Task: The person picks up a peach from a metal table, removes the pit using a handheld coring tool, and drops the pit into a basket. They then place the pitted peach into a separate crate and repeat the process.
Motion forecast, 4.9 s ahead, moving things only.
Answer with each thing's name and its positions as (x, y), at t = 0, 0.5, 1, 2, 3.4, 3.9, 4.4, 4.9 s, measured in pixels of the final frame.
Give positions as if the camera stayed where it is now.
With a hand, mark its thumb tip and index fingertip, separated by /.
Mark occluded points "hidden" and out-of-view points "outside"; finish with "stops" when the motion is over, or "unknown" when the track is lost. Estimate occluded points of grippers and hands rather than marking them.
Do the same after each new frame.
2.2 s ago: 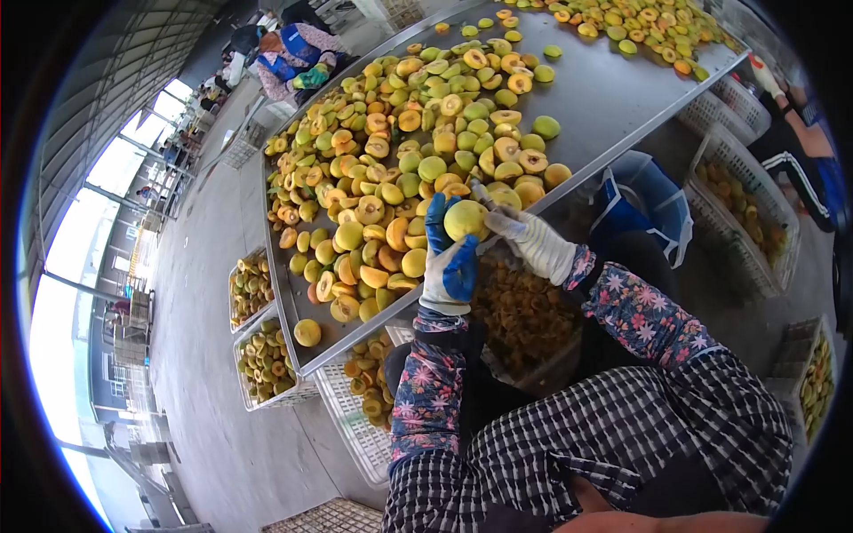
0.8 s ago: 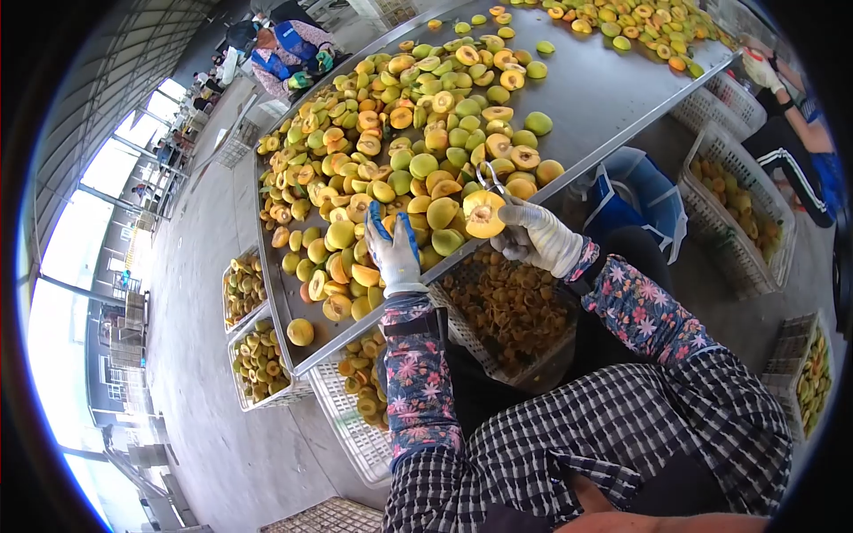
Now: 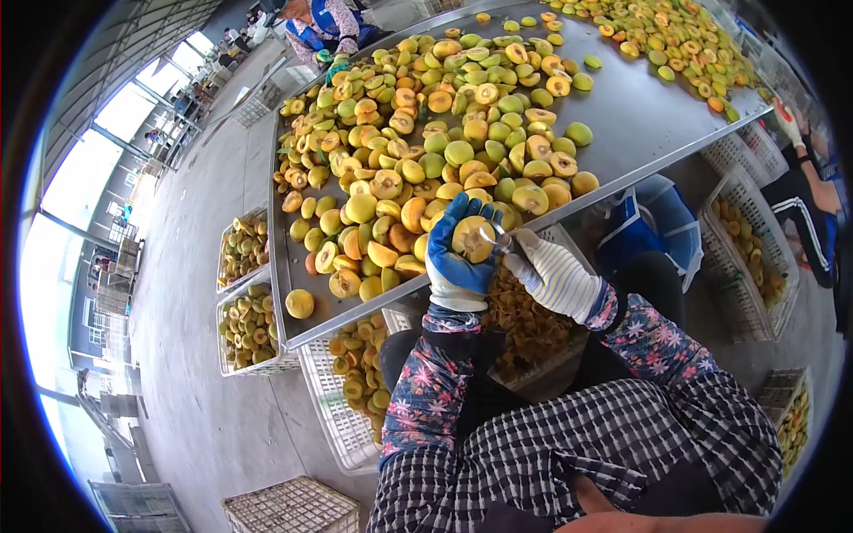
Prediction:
metal coring tool: (504, 241) (505, 249) (504, 266) (502, 257) (507, 257) (508, 262) (515, 279) (513, 262)
yellow peach half: (475, 239) (481, 241) (486, 252) (490, 241) (493, 242) (499, 248) (491, 251) (489, 263)
left hand: (446, 214)/(463, 201) (437, 211)/(472, 213) (463, 213)/(486, 223) (452, 220)/(487, 216) (471, 202)/(499, 217) (483, 201)/(507, 226) (466, 214)/(487, 222) (446, 235)/(480, 228)
right hand: (513, 257)/(511, 250) (509, 269)/(513, 253) (507, 282)/(506, 273) (503, 276)/(497, 258) (510, 276)/(501, 279) (517, 266)/(520, 293) (529, 282)/(523, 306) (520, 288)/(515, 275)

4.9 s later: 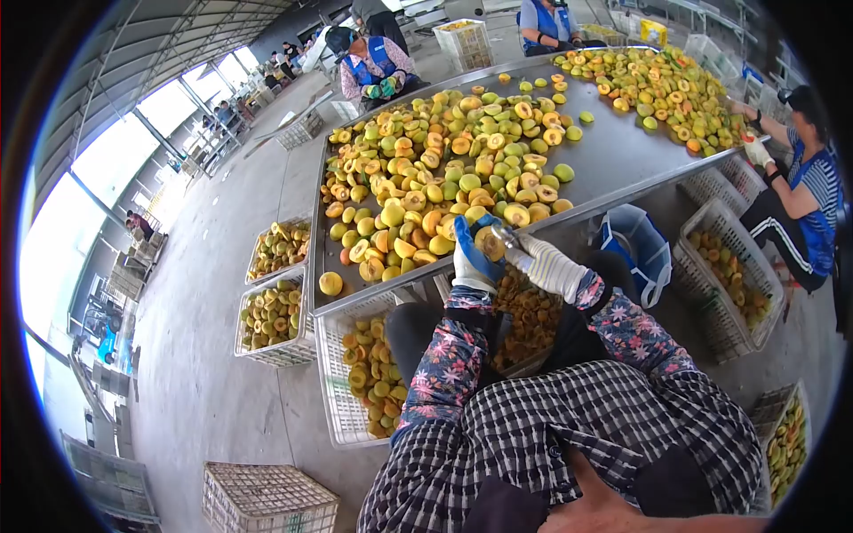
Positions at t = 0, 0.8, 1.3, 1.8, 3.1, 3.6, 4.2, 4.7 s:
metal coring tool: (507, 237) (494, 271) (511, 258) (568, 280) (670, 244) (660, 233) (616, 247) (477, 244)
yellow peach half: (489, 243) (487, 255) (455, 253) hidden hidden hidden hidden hidden
yellow peach half: hidden hidden hidden hidden (450, 224) (456, 223) (434, 240) (453, 242)
left hand: (459, 219)/(484, 217) (464, 225)/(486, 233) (421, 238)/(444, 233) (336, 329)/(335, 327) (458, 224)/(438, 222) (468, 224)/(452, 220) (404, 228)/(422, 222) (418, 231)/(446, 225)
right hand: (511, 254)/(508, 251) (497, 282)/(500, 290) (514, 279)/(508, 256) (603, 249)/(550, 219) (669, 211)/(658, 188) (651, 213)/(634, 181) (626, 214)/(606, 204) (479, 257)/(479, 241)

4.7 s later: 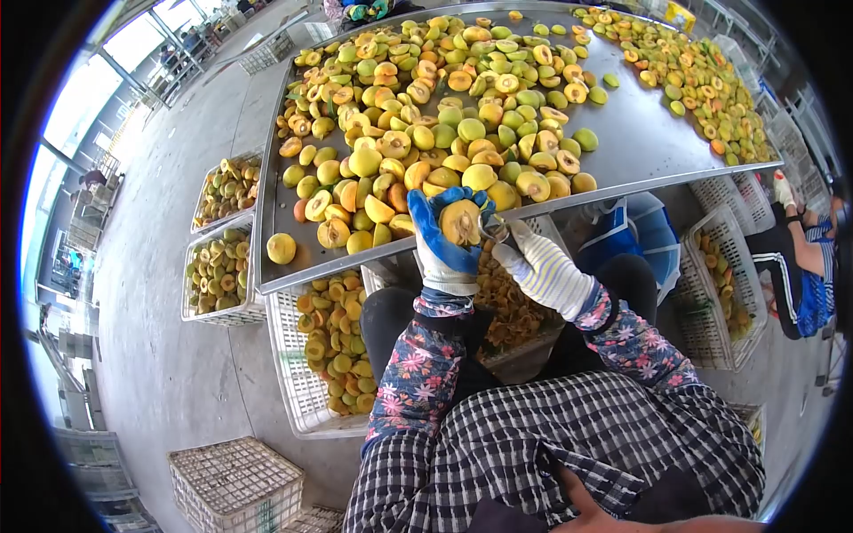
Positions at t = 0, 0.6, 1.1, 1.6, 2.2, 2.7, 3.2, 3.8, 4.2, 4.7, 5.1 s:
metal coring tool: (496, 229) (509, 225) (540, 211) (532, 209) (505, 221) (495, 237) (496, 247) (502, 241) (500, 242) (505, 247) (506, 249)
yellow peach half: (461, 223) (485, 216) (481, 215) (515, 220) (477, 216) (478, 222) (479, 232) (485, 227) (489, 222) (492, 232) (496, 227)
left hand: (409, 199)/(453, 194) (478, 212)/(485, 192) (455, 189)/(482, 185) (498, 211)/(507, 198) (452, 196)/(472, 180) (446, 199)/(476, 193) (445, 197)/(479, 200) (462, 193)/(484, 206) (474, 193)/(488, 201) (485, 199)/(495, 216) (485, 200)/(490, 207)
right hand: (499, 252)/(498, 225) (494, 242)/(500, 223) (529, 234)/(528, 205) (519, 234)/(517, 199) (509, 245)/(510, 221) (494, 257)/(495, 238) (488, 264)/(486, 249) (503, 264)/(494, 247) (502, 268)/(495, 249) (507, 269)/(501, 252) (504, 272)/(491, 269)

